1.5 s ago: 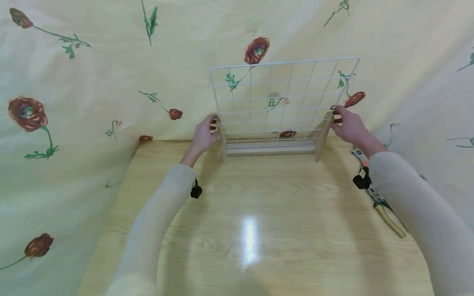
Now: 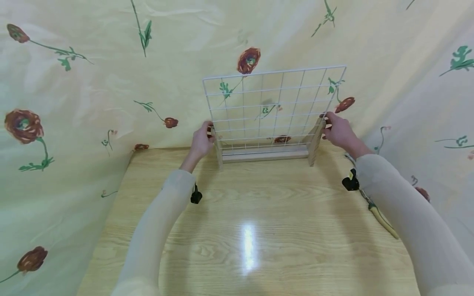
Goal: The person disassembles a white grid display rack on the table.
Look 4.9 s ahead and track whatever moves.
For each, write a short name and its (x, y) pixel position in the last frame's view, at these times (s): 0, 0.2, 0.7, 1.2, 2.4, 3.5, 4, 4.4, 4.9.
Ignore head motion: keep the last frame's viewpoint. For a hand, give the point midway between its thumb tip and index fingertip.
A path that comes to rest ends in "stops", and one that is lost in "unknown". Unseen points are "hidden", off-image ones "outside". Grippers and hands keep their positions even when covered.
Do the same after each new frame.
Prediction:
white wire grid panel: (270, 114) (269, 115) (269, 116) (268, 119) (266, 125) (265, 131) (264, 133) (262, 135) (261, 136)
wooden rack stand: (265, 154) (265, 154) (264, 156) (263, 159) (263, 164) (262, 169) (261, 172) (259, 173) (259, 175)
left hand: (221, 131) (221, 132) (220, 134) (218, 136) (216, 142) (213, 149) (211, 154) (211, 158) (209, 160)
right hand: (329, 124) (329, 125) (328, 127) (328, 129) (328, 136) (328, 140) (326, 141) stops

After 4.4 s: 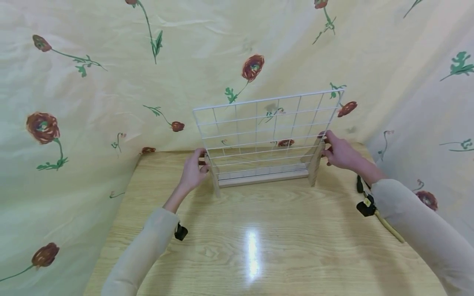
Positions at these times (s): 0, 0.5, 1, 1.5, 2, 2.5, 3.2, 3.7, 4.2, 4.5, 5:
white wire grid panel: (266, 137) (264, 139) (262, 141) (260, 143) (257, 144) (253, 144) (249, 147) (244, 148) (240, 150) (238, 150) (235, 151)
wooden rack stand: (263, 175) (262, 177) (260, 179) (259, 180) (256, 181) (252, 182) (250, 184) (247, 185) (244, 186) (242, 186) (240, 187)
left hand: (216, 159) (214, 161) (212, 164) (210, 166) (207, 169) (203, 172) (199, 175) (196, 178) (192, 180) (190, 181) (187, 182)
right hand: (328, 145) (327, 146) (324, 146) (322, 146) (319, 146) (315, 147) (311, 147) (307, 147) (303, 147) (301, 147) (298, 147)

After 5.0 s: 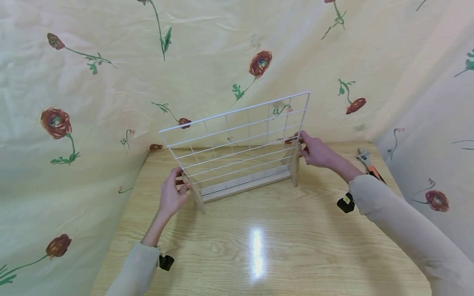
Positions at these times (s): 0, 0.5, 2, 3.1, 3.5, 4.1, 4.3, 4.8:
white wire grid panel: (241, 148) (239, 148) (230, 151) (228, 151) (228, 150) (228, 149) (228, 148) (226, 141)
wooden rack stand: (246, 184) (245, 185) (238, 187) (235, 186) stops
left hand: (194, 178) (191, 179) (183, 182) stops
right hand: (305, 145) (303, 146) (294, 145) (238, 154) (235, 150) (235, 148) (235, 147) (233, 143)

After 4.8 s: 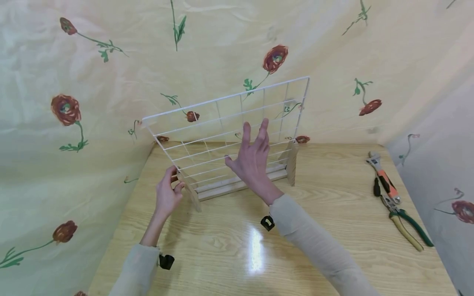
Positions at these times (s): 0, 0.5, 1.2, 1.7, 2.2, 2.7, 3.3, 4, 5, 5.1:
white wire grid panel: (236, 137) (235, 131) (235, 121) (234, 113) (232, 105) (231, 95) (240, 94) (298, 127) (319, 149) (318, 149)
right hand: (243, 139) (241, 134) (241, 125) (240, 119) (238, 113) (237, 104) (249, 106) (303, 134) (324, 154) (325, 155)

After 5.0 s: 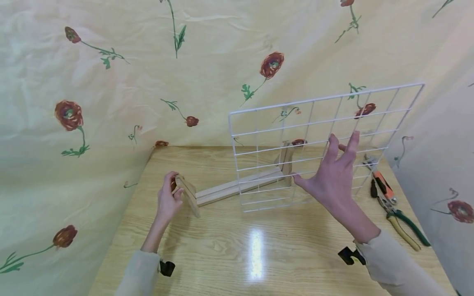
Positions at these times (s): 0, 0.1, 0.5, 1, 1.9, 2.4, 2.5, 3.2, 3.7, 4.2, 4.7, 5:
wooden rack stand: (240, 186) (239, 186) (238, 186) (236, 187) (232, 187) (230, 187) (230, 187) (227, 186) (226, 186) (224, 185) stops
left hand: (188, 182) (188, 182) (187, 183) (184, 186) (182, 191) (182, 193) (182, 193) (181, 195) (181, 196) (180, 198) stops

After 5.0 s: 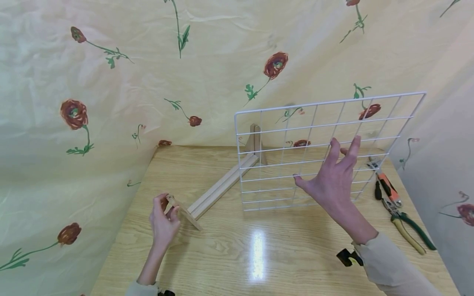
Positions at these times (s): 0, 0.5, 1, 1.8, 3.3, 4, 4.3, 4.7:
wooden rack stand: (224, 185) (222, 185) (220, 184) (216, 184) (211, 183) stops
left hand: (182, 199) (182, 200) (181, 202) (179, 206) (178, 209) stops

